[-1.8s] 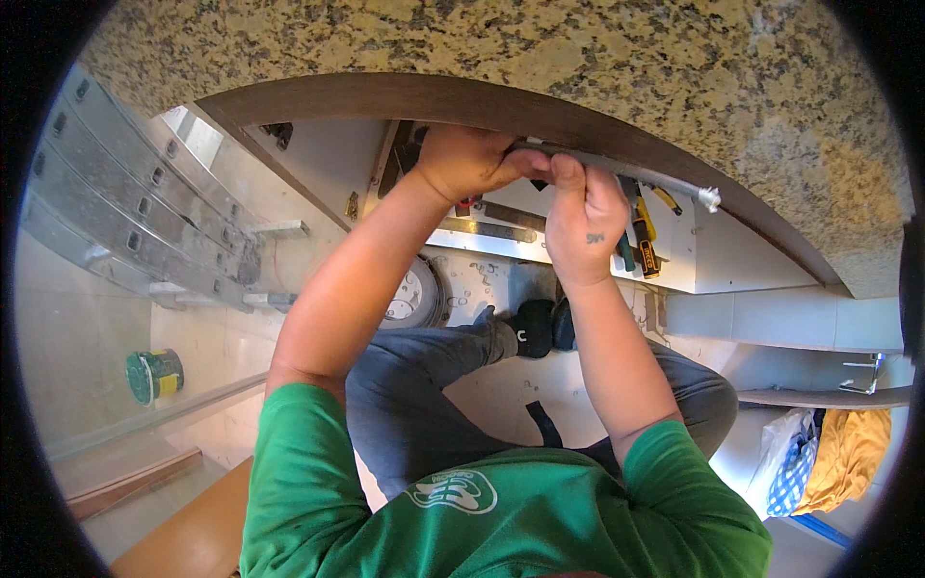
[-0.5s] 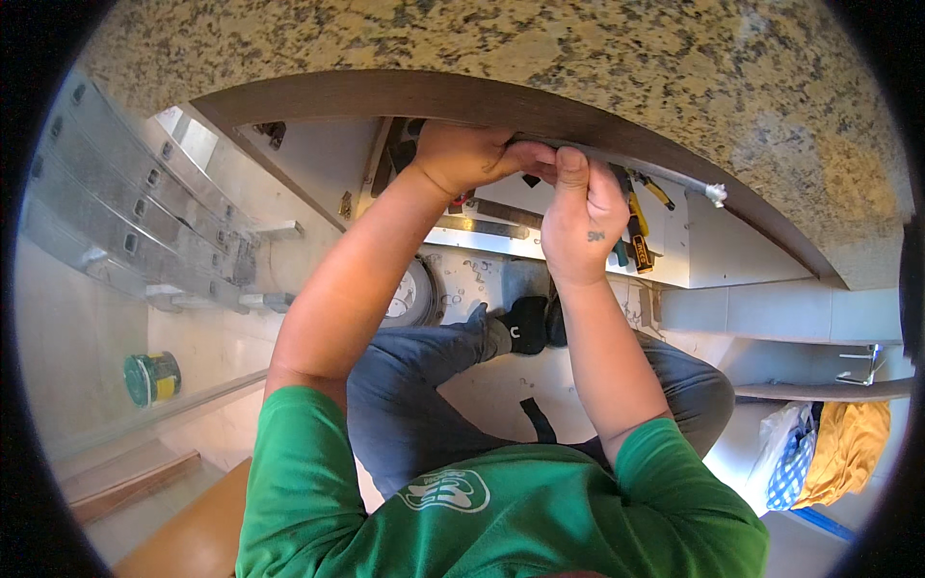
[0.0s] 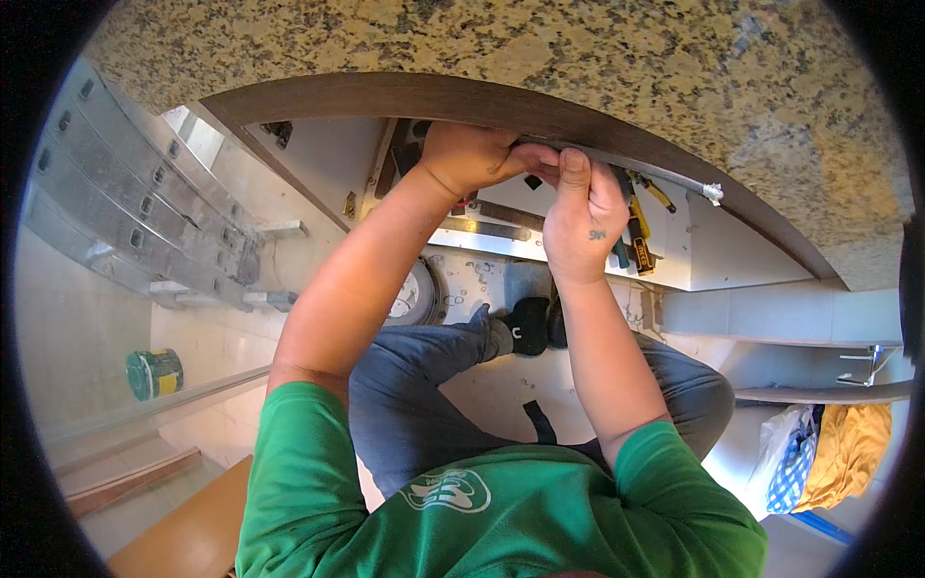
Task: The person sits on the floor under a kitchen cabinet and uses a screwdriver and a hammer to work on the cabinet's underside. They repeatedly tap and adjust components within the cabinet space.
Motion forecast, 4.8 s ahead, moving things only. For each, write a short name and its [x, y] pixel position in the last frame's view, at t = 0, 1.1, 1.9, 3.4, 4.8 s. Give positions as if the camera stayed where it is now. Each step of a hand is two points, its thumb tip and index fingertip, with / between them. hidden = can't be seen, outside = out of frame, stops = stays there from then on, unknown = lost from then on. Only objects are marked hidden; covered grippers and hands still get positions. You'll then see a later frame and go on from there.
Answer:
long metal file with black handle and white tip: [581, 150] [565, 147] [529, 145] [566, 288] [596, 190]
left hand: [545, 161]/[534, 110] [523, 153]/[511, 109] [511, 159]/[503, 110] [566, 319]/[573, 329] [565, 186]/[556, 170]
right hand: [562, 156]/[542, 153] [539, 144]/[521, 147] [512, 152]/[496, 152] [576, 368]/[579, 343] [608, 209]/[601, 197]

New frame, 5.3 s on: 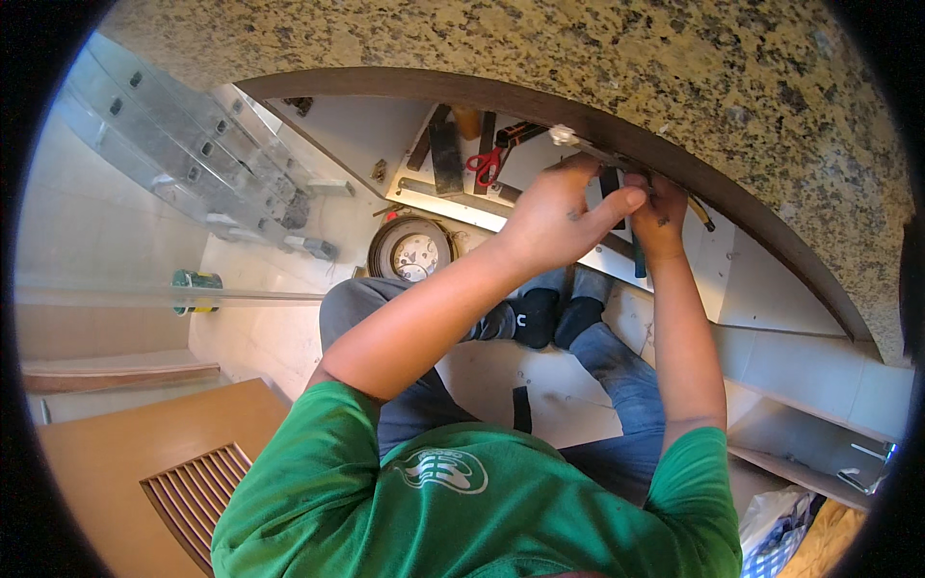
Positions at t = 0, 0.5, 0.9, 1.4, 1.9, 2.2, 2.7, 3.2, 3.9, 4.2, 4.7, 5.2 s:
long metal file with black handle and white tip: [619, 162] [631, 168] [572, 144] [563, 139] [530, 128] [586, 147] [540, 131] [510, 120] [572, 138] [500, 128] [494, 132] [475, 129]
left hand: [633, 197]/[606, 177] [654, 185]/[636, 192] [613, 162]/[607, 165] [609, 169]/[598, 169] [577, 168]/[569, 162] [618, 175]/[609, 168] [589, 165]/[578, 160] [552, 155]/[548, 153] [597, 169]/[588, 168] [544, 162]/[534, 161] [536, 160]/[523, 154] [522, 149]/[519, 151]
right hand: [623, 177]/[624, 164] [640, 183]/[641, 168] [610, 166]/[616, 147] [592, 170]/[596, 159] [564, 162]/[569, 142] [598, 168]/[603, 151] [566, 162]/[579, 138] [544, 160]/[559, 132] [569, 163]/[578, 147] [526, 154]/[542, 134] [518, 155]/[531, 134] [503, 147]/[515, 116]

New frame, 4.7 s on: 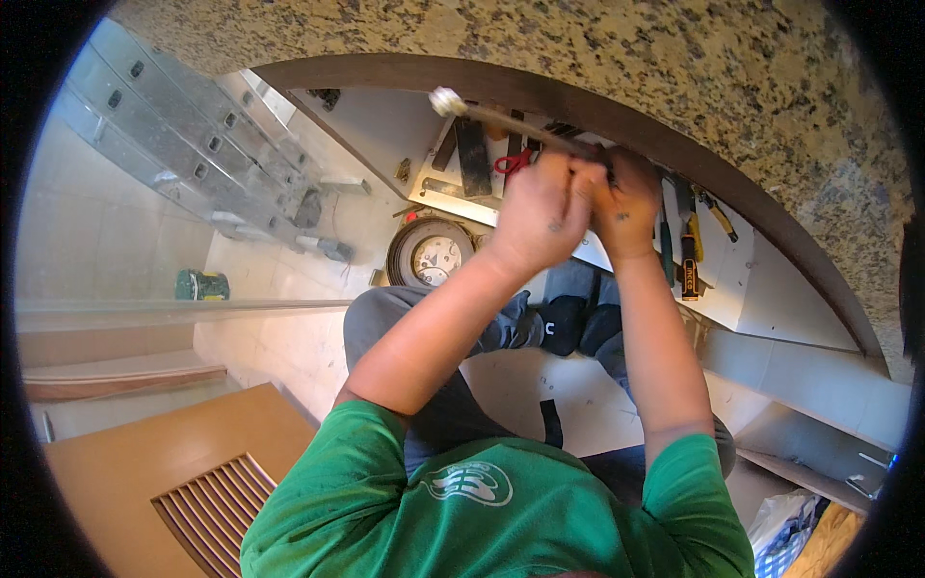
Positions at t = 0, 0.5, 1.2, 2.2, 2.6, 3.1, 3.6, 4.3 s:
long metal file with black handle and white tip: [549, 140] [531, 136] [586, 132] [531, 114] [502, 108] [538, 115] [587, 247] [656, 364]
left hand: [598, 175]/[581, 167] [583, 163]/[578, 163] [606, 170]/[601, 161] [561, 143]/[548, 139] [538, 139]/[529, 140] [553, 146]/[550, 148] [374, 177]/[337, 152] [693, 250]/[678, 167]
right hand: [572, 167]/[584, 144] [561, 158]/[570, 125] [595, 152]/[598, 140] [544, 136]/[555, 119] [522, 127]/[536, 111] [531, 142]/[546, 120] [602, 280]/[616, 304] [652, 382]/[641, 398]

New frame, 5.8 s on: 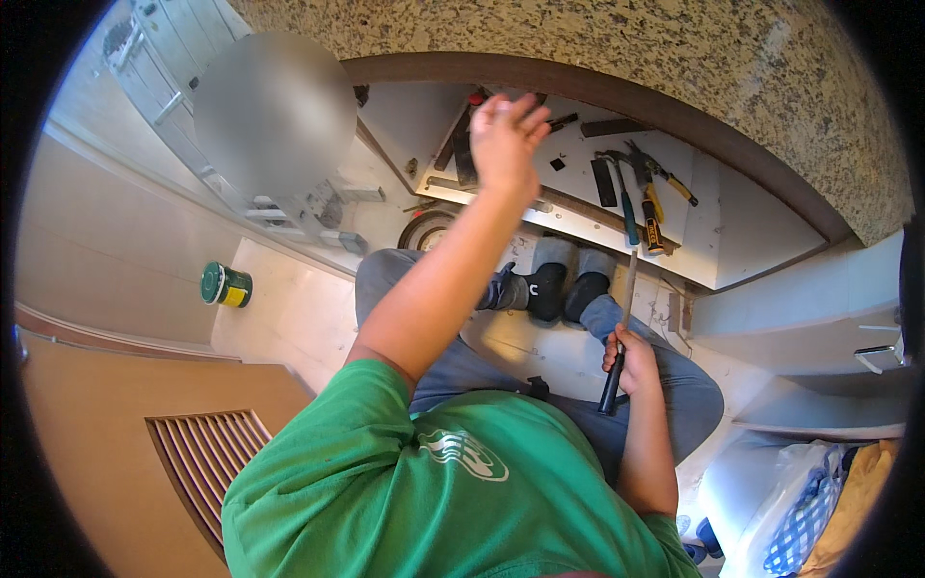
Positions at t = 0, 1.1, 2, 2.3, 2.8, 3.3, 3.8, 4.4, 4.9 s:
long metal file with black handle and white tip: [624, 321] [627, 320] [610, 160] [607, 131] [607, 123] [577, 114] [598, 125] [579, 116] [551, 108]
left hand: [507, 104]/[503, 94] [575, 147]/[528, 95] [568, 181]/[562, 154] [600, 129]/[598, 130] [598, 126]/[589, 134] [583, 122]/[570, 130] [606, 137]/[593, 141] [591, 132]/[580, 136] [575, 127]/[563, 130]
right hand: [619, 324]/[614, 338] [627, 322]/[617, 337] [602, 169]/[600, 190] [602, 154]/[603, 155] [612, 141]/[611, 145] [588, 136]/[591, 140] [602, 143]/[603, 148] [584, 135]/[587, 138] [569, 129]/[571, 131]

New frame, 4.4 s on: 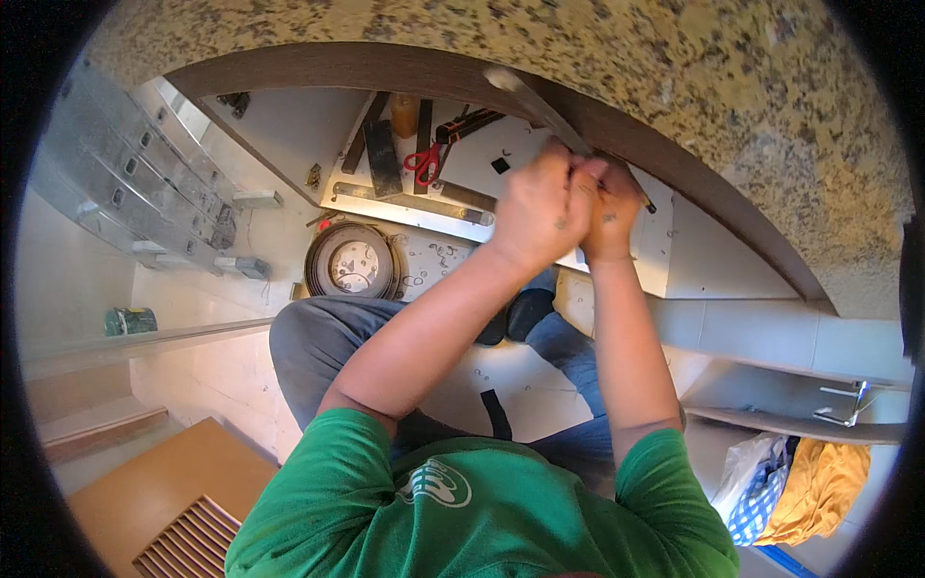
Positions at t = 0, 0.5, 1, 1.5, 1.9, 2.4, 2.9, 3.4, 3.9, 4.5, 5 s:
long metal file with black handle and white tip: [569, 137] [533, 124] [522, 130] [518, 162] [535, 181] [536, 140] [537, 178] [578, 163] [549, 142] [542, 156] [521, 134]
left hand: [592, 172]/[570, 171] [571, 163]/[550, 162] [564, 166]/[543, 164] [553, 185]/[541, 182] [562, 199]/[559, 181] [567, 160]/[556, 149] [570, 193]/[562, 186] [599, 181]/[589, 170] [595, 171]/[578, 160] [581, 177]/[573, 174] [573, 166]/[557, 162]
right hand: [571, 164]/[569, 162] [555, 157]/[551, 154] [541, 161]/[539, 151] [533, 186]/[541, 174] [564, 232]/[570, 226] [578, 180]/[587, 165] [567, 218]/[579, 203] [587, 191]/[596, 177] [579, 185]/[587, 169] [568, 196]/[581, 187] [559, 179]/[578, 160]

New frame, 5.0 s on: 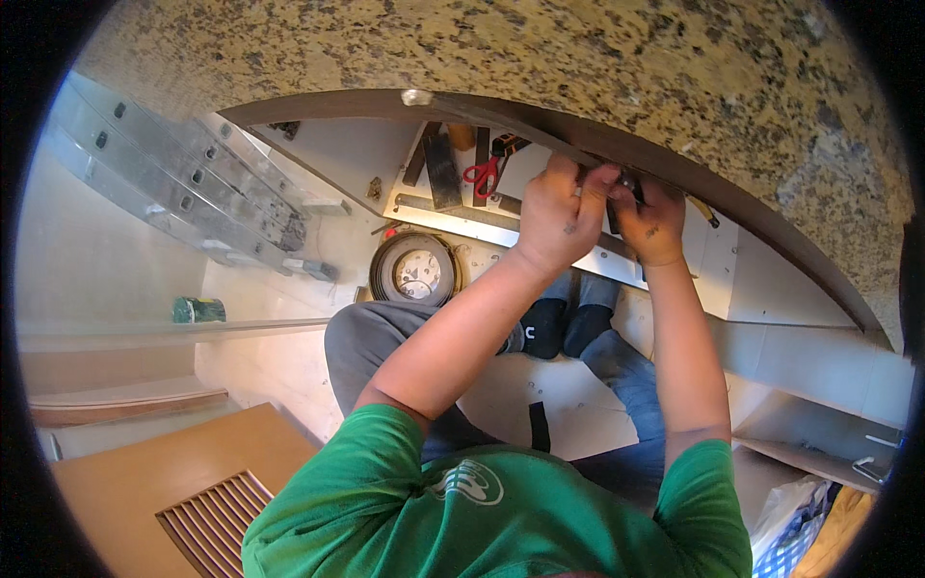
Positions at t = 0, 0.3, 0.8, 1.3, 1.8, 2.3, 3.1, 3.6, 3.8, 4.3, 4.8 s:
long metal file with black handle and white tip: [561, 147] [556, 149] [599, 190] [600, 170] [552, 151] [594, 167] [546, 150] [557, 170] [518, 142] [530, 184] [613, 170]
left hand: [611, 179]/[596, 175] [604, 171]/[595, 168] [612, 197]/[608, 195] [601, 171]/[588, 158] [559, 156]/[549, 147] [607, 184]/[607, 185] [586, 170]/[577, 162] [582, 171]/[575, 168] [552, 150]/[548, 149] [551, 198]/[555, 191] [594, 180]/[611, 183]
right hand: [605, 192]/[625, 172] [601, 192]/[621, 162] [632, 219]/[652, 207] [629, 202]/[645, 183] [606, 192]/[623, 167] [621, 201]/[636, 185] [596, 193]/[615, 173] [589, 194]/[612, 170] [576, 180]/[602, 157] [552, 218]/[551, 211] [608, 191]/[610, 173]

